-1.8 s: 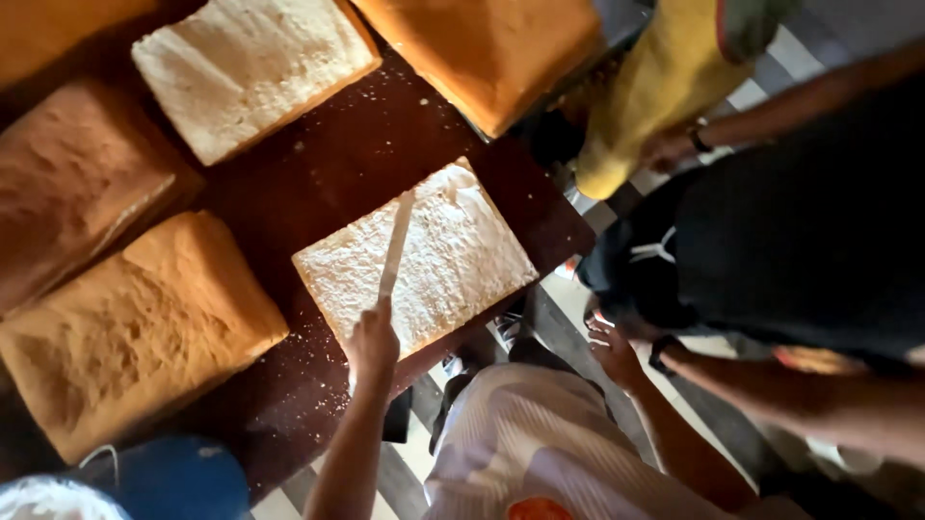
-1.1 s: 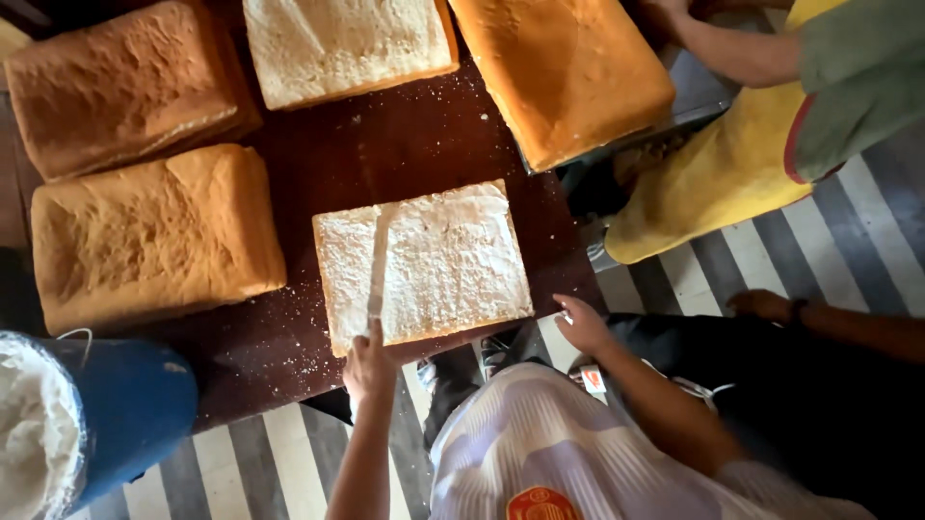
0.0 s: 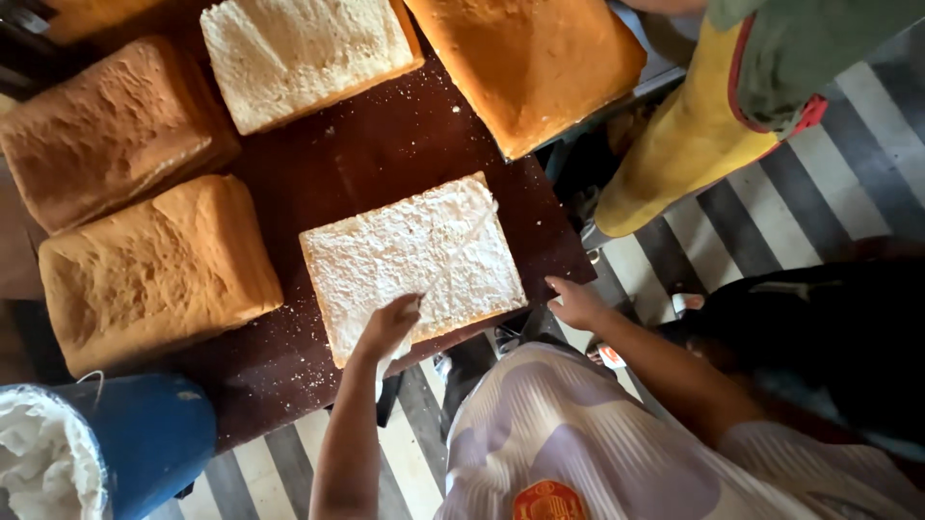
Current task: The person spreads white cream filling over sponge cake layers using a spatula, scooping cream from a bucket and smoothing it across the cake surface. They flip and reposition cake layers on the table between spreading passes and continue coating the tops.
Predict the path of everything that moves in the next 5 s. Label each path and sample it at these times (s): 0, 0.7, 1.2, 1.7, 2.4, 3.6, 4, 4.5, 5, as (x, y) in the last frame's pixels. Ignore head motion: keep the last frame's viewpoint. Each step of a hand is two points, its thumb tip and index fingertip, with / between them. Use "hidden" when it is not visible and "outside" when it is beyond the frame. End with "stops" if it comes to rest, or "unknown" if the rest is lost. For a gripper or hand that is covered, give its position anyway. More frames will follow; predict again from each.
long metal spatula: (439, 274) (421, 297) (387, 277) (422, 277) (483, 275) (470, 329) (415, 295) (370, 287) (415, 276)
left hand: (420, 316)/(417, 295) (412, 321)/(413, 303) (389, 336)/(382, 304) (438, 330)/(443, 321) (473, 333)/(468, 314) (451, 408)/(444, 386) (427, 335)/(422, 321) (378, 347)/(365, 311) (428, 321)/(421, 303)

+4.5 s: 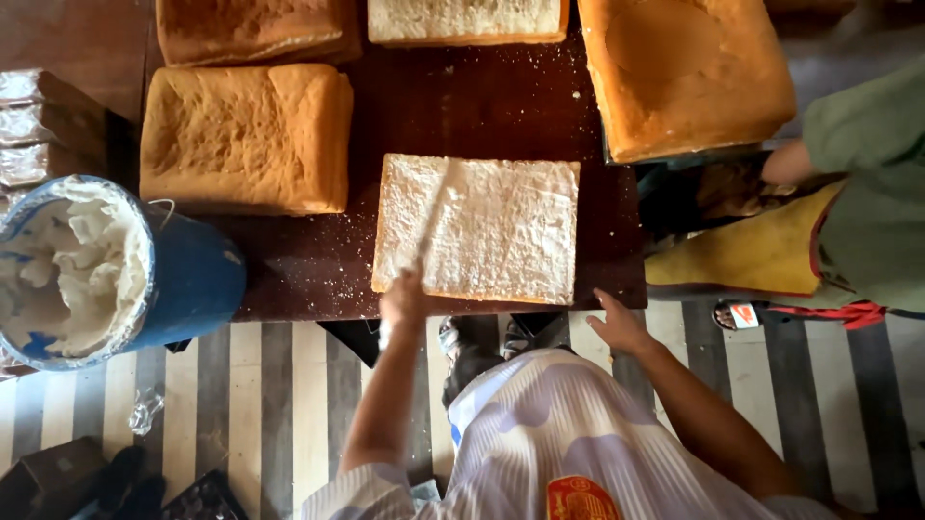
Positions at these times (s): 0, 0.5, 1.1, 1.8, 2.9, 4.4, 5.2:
long metal spatula: (428, 234) (472, 242) (535, 288) (462, 242) (429, 272) (100, 309) (142, 299)
left hand: (412, 292)/(414, 255) (466, 288)/(466, 269) (491, 340)/(501, 320) (448, 286)/(447, 265) (400, 337)/(401, 321) (155, 371)/(131, 372) (294, 143)/(280, 131)
right hand: (587, 319)/(596, 288) (587, 321)/(595, 290) (588, 321)/(597, 291) (587, 323)/(595, 292) (585, 325)/(591, 293) (611, 277)/(623, 262) (563, 204)/(566, 187)

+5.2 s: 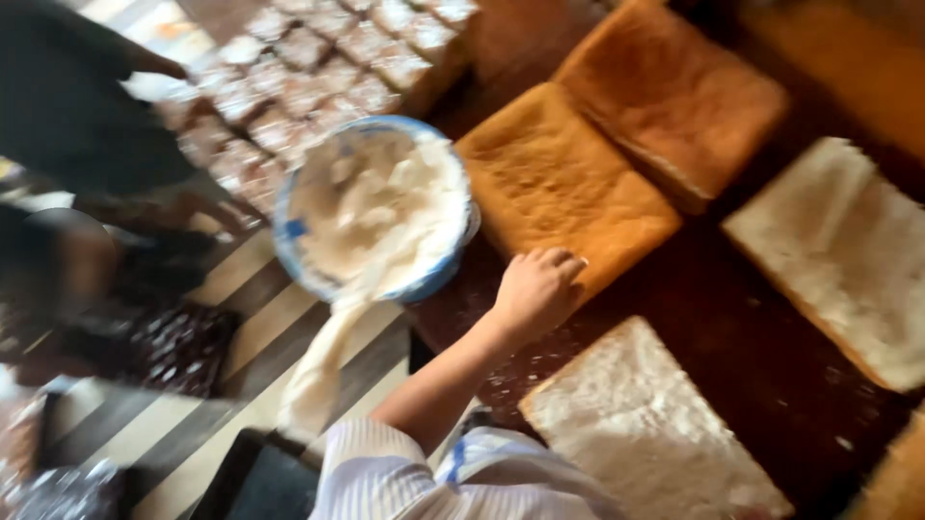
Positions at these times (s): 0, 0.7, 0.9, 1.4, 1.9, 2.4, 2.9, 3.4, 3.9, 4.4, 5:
thin sponge layer with patchy golden underside: (838, 260) (838, 260) (838, 233) (844, 234) (836, 295) (713, 480) (624, 481) (633, 468) (619, 452) (618, 452) (607, 452)
left hand: (578, 284)/(577, 263) (684, 236)/(681, 202) (707, 218)/(692, 186) (701, 227)/(708, 204) (735, 187)/(755, 176) (559, 323)/(571, 313) (588, 352)/(580, 348) (538, 359)/(535, 358) (549, 377)/(543, 367) (552, 372)/(546, 361) (540, 376)/(533, 363)
right hand: (706, 507)/(720, 490) (839, 362)/(882, 378) (855, 346)/(895, 371) (871, 352)/(888, 341) outside outside outside outside outside outside outside

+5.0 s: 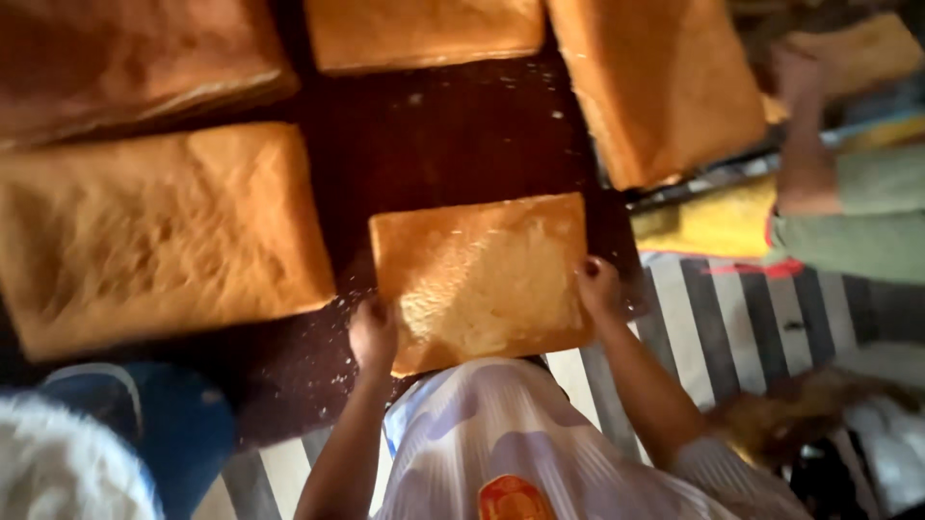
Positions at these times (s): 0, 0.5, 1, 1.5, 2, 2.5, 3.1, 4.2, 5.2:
thin sponge layer with patchy golden underside: (483, 283) (476, 277) (477, 288) (480, 286) (472, 265) (465, 262) (467, 262) (472, 272) (457, 279)
golden-brown top sponge layer: (423, 29) (423, 29) (423, 29) (423, 29) (423, 29) (423, 29) (423, 29) (423, 29) outside
left hand: (393, 302)/(378, 300) (388, 308)/(377, 309) (392, 311)/(379, 311) (394, 314)/(381, 314) (392, 327)/(385, 329) (398, 339)/(385, 343) (394, 340)/(382, 348) (401, 357)/(396, 366) (303, 62)/(273, 66)
right hand: (577, 264)/(584, 260) (579, 242)/(589, 238) (531, 207)/(532, 192) (528, 194)/(531, 191) (582, 247)/(590, 238) (575, 295)/(584, 293) (579, 288)/(585, 288) (563, 204)/(572, 204) (490, 52)/(502, 53)

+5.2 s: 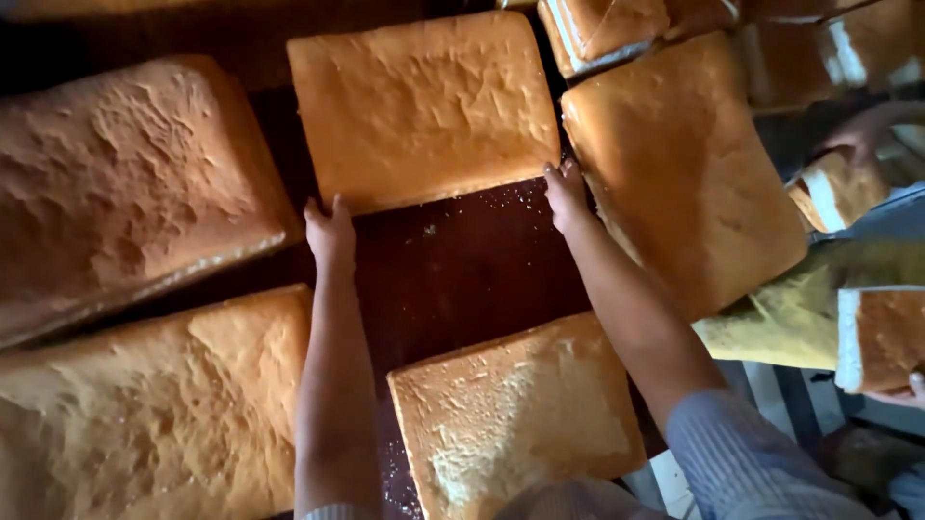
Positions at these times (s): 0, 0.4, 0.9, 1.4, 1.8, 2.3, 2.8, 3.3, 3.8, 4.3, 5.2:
golden-brown top sponge layer: (423, 110) (436, 102) (517, 308) (591, 449) (577, 420) (576, 418) (598, 420) (551, 299) (495, 233) stops
pale cut sponge layer: hidden hidden hidden hidden hidden hidden hidden outside (585, 456) (568, 449) (579, 417)
left hand: (341, 196)/(308, 197) (347, 185)/(340, 182) (360, 389)/(346, 383) outside outside outside outside/(515, 501) (446, 437)/(429, 389) (455, 471)/(438, 452) (443, 480)/(431, 472) outside/(445, 511)
right hand: (544, 162)/(555, 156) (554, 141)/(558, 140) (644, 277)/(645, 269) (701, 476)/(701, 448) (694, 460)/(693, 428) (686, 420)/(696, 383) (697, 404)/(691, 375) (775, 293)/(796, 238) (660, 377)/(672, 359) (655, 378)/(661, 363) (687, 422)/(685, 408)

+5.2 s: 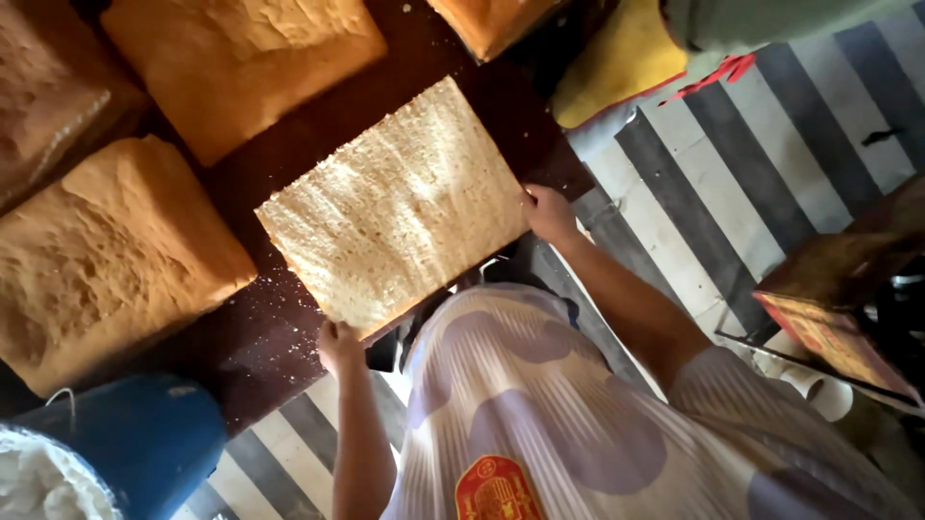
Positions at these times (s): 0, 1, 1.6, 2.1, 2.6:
left hand: (337, 321)/(336, 320) (431, 284)/(413, 252) (372, 212)/(345, 184) (368, 239)/(345, 212) (374, 259)/(350, 244)
right hand: (517, 196)/(521, 188) (462, 272)/(436, 241) (392, 205)/(381, 166) (437, 231)/(439, 188) (487, 228)/(489, 197)

